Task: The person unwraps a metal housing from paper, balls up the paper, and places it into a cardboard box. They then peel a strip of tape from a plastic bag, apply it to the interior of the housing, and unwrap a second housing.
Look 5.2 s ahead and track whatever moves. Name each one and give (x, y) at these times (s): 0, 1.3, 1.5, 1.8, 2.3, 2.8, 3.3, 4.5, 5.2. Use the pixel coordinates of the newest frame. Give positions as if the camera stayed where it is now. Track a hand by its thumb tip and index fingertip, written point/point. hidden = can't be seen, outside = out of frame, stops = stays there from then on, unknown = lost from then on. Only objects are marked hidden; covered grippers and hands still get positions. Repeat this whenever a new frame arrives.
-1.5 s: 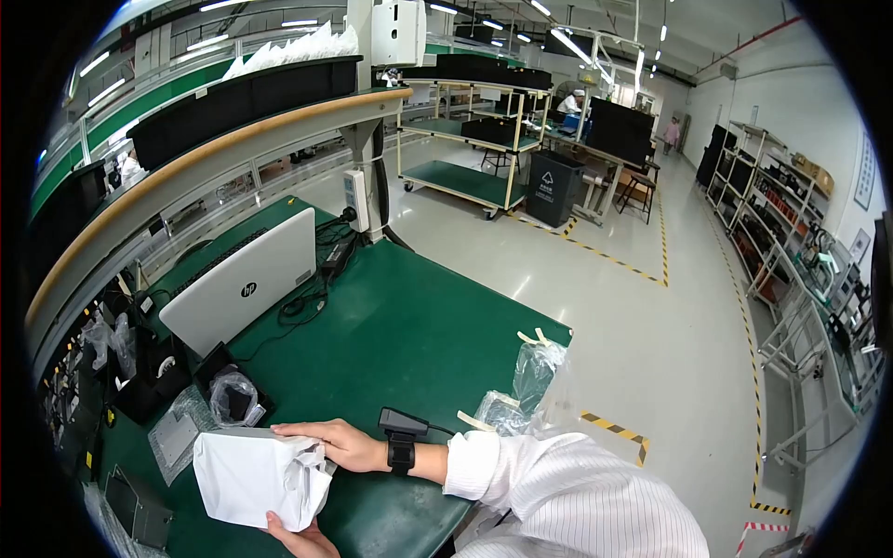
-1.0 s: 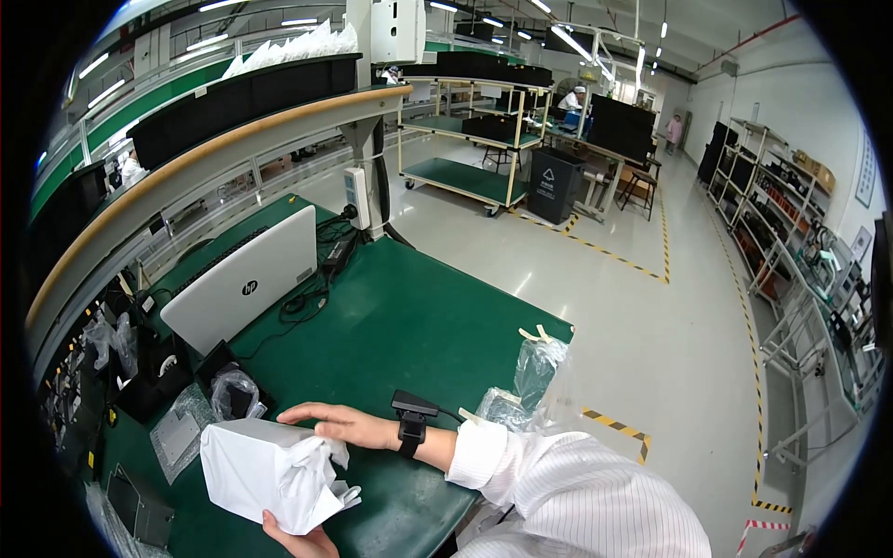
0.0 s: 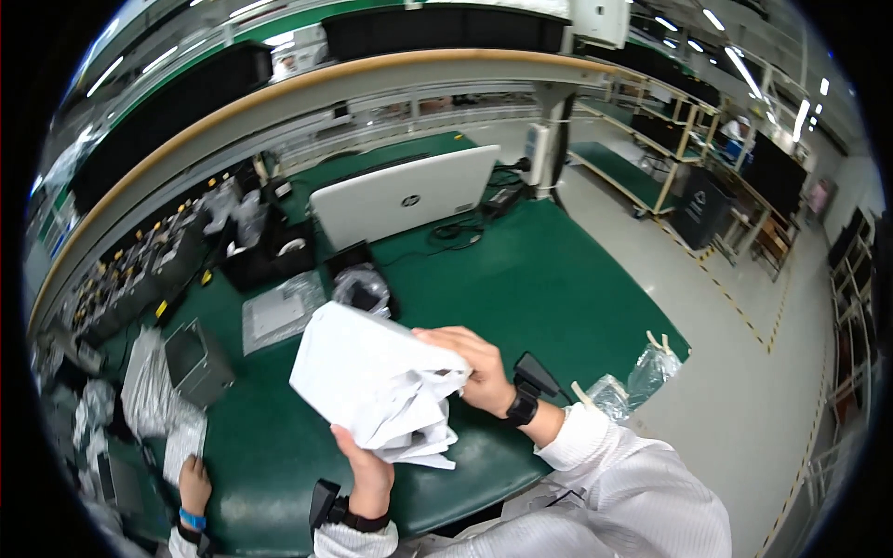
gray metal housing: hidden hidden hidden (363, 414) (384, 405) (383, 413) (374, 416) (374, 427) (373, 414)
white wrapping paper: (377, 382) (334, 416) (341, 410) (355, 387) (353, 378) (356, 386) (350, 392) (366, 390) (365, 386)
left hand: (327, 426)/(353, 389) (295, 450)/(283, 434) (321, 458)/(308, 447) (432, 448)/(379, 432) (379, 451)/(304, 428) (390, 448)/(299, 383) (399, 448)/(299, 401) (389, 442)/(315, 390) (366, 424)/(306, 380)
right hand: (433, 366)/(424, 336) (374, 334)/(392, 362) (385, 345)/(374, 355) (417, 445)/(398, 335) (428, 433)/(405, 371) (447, 458)/(438, 445) (433, 458)/(406, 445) (415, 459)/(437, 458) (431, 415)/(447, 416)

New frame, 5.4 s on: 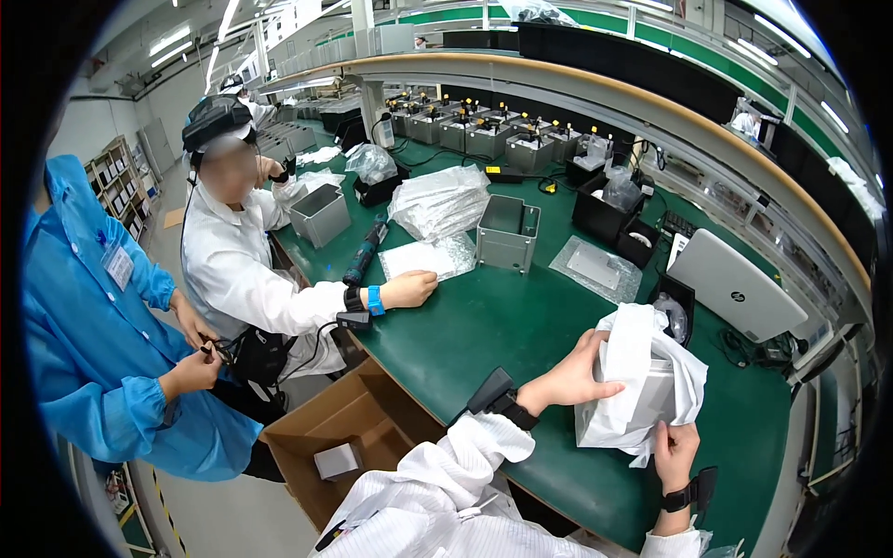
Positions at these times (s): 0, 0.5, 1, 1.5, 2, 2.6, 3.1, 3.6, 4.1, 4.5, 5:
gray metal housing: (636, 393) (637, 405) (623, 398) (625, 412) (629, 415) (661, 442) (667, 475) (694, 440) (672, 396) (674, 410) (674, 410)
white wrapping paper: (642, 374) (650, 387) (643, 394) (636, 406) (631, 405) (646, 393) (587, 324) (543, 331) (530, 344) (519, 365) (553, 437)
left hand: (619, 390)/(612, 331) (610, 408)/(609, 342) (585, 394)/(585, 354) (570, 380)/(567, 361) (569, 373)/(567, 376) (562, 358)/(559, 363) (489, 306)/(488, 313) (453, 319)/(453, 313) (462, 350)/(451, 317) (437, 358)/(429, 330) (532, 449)/(552, 432)
right hand: (658, 431)/(664, 444) (680, 427)/(694, 400) (634, 421)/(627, 424) (623, 422)/(612, 413) (659, 433)/(642, 416) (717, 455)/(703, 440) (738, 476)/(732, 465) (663, 429)/(667, 440) (620, 405)/(632, 401) (569, 459)/(627, 411) (512, 487)/(553, 412)

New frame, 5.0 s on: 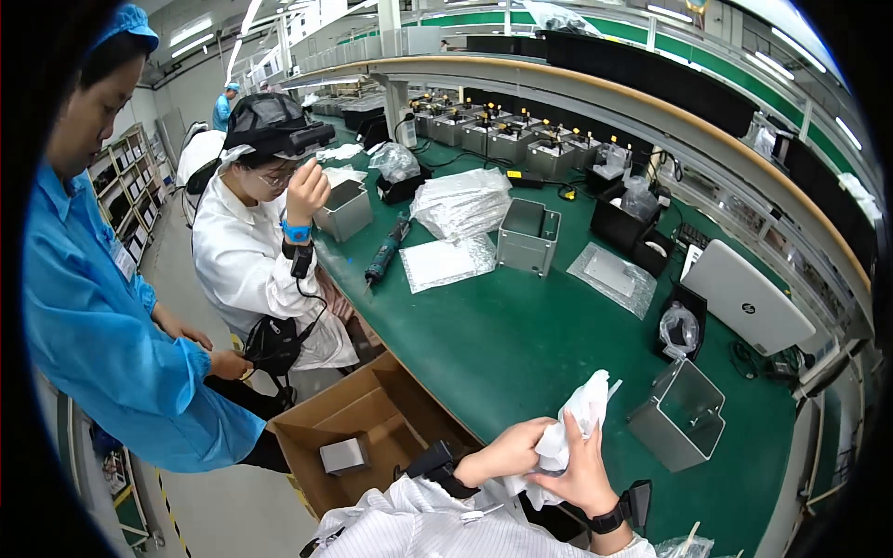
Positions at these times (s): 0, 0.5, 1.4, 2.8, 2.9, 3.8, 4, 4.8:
white wrapping paper: (565, 435) (615, 439) (542, 468) hidden hidden hidden hidden hidden
open brown cardboard box: (360, 435) (360, 435) (360, 435) (360, 435) (360, 435) (334, 470) (333, 481) (339, 465)
left hand: (543, 448)/(564, 431) (558, 459)/(554, 403) (524, 437)/(546, 429) (420, 486)/(425, 488) (412, 489)/(415, 489) (354, 537)/(355, 527) (375, 537)/(372, 535) (386, 532)/(382, 532)
right hand: (523, 484)/(568, 409) (610, 435)/(631, 419) (516, 515)/(556, 466) outside unknown

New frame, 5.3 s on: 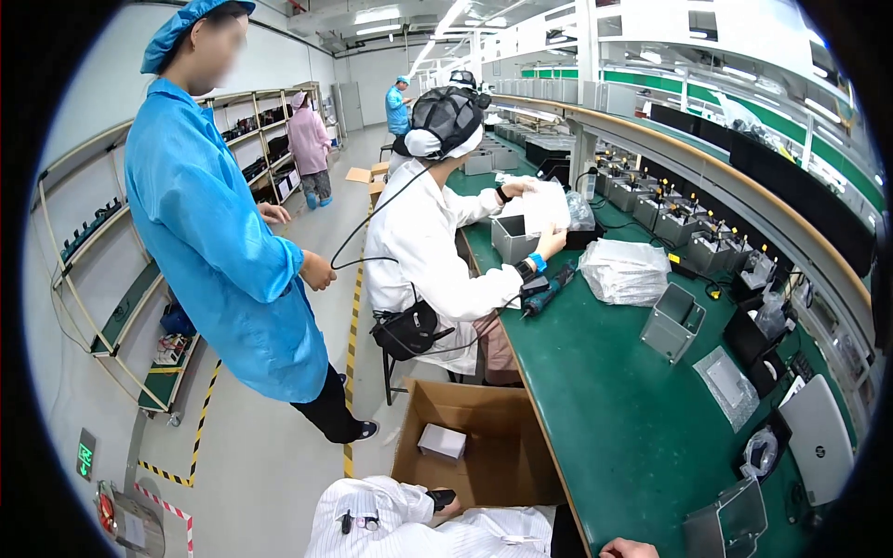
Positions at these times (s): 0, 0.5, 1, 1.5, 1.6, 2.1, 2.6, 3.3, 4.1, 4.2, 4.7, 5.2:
open brown cardboard box: (472, 446) (475, 447) (486, 423) stops
left hand: (453, 510)/(455, 507) (459, 512)/(457, 505) (652, 540)/(634, 531) outside/(663, 557) outside/(667, 557) (699, 552)/(681, 550) (696, 557)/(681, 554) (692, 554)/(678, 551) (688, 543)/(670, 538) stops
right hand: (610, 554)/(610, 552) (599, 541)/(601, 540) (605, 536)/(604, 534) (607, 541)/(605, 546) (611, 540)/(610, 547) (617, 538)/(617, 545) (617, 539)/(617, 548) (617, 536)/(614, 546) (599, 543)/(597, 544) (596, 545)/(595, 545) (592, 547)/(591, 549) (600, 546)/(602, 548)

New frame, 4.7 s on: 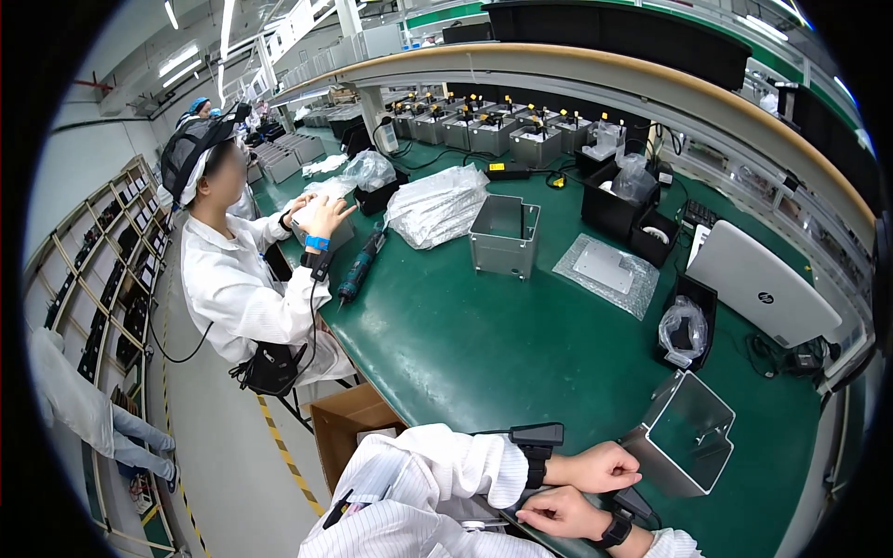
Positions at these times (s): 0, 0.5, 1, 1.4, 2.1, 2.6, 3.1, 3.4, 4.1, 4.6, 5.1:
right hand: (520, 517)/(523, 517) (524, 516)/(530, 515) (522, 518)/(524, 518) (523, 517)/(526, 517) (521, 517)/(522, 518) (522, 518)/(522, 517) (522, 517)/(524, 517) (521, 517)/(522, 516) (525, 515)/(524, 513) (526, 513)/(530, 511) (568, 550)/(567, 546)

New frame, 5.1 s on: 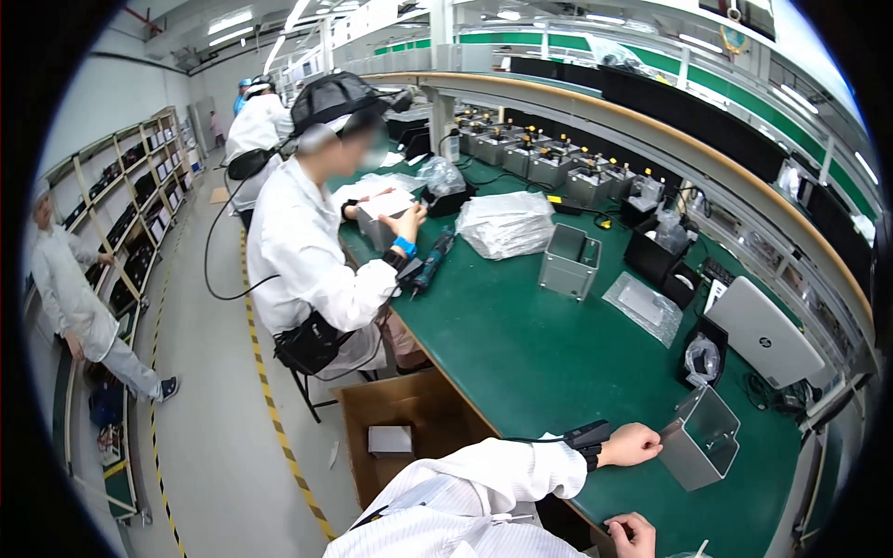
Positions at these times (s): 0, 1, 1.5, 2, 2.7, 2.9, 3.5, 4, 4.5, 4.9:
metal housing wrapped in white paper: (389, 441) (389, 441) (389, 441) (389, 441) (389, 441) (347, 467) (350, 457) (335, 443) (408, 385) (482, 378)
open brown cardboard box: (407, 430) (418, 442) (382, 445) (366, 463) (373, 456) stops
left hand: (659, 447)/(640, 450) (400, 511)/(398, 513) (389, 525)/(389, 526) (403, 533)/(397, 527) (369, 486)/(350, 465) (370, 486)/(348, 466) (366, 478)/(325, 469) (325, 461)/(313, 448) (371, 402)/(386, 384) (434, 391)/(453, 375)
right hand: (617, 525)/(613, 523) (547, 489)/(547, 463) (464, 456)/(440, 429) (462, 397)/(427, 368) (484, 395)/(463, 390) (470, 385)/(454, 386) (447, 435)/(429, 431) (493, 512)/(485, 515) (460, 506)/(461, 502) (515, 490)/(505, 473)

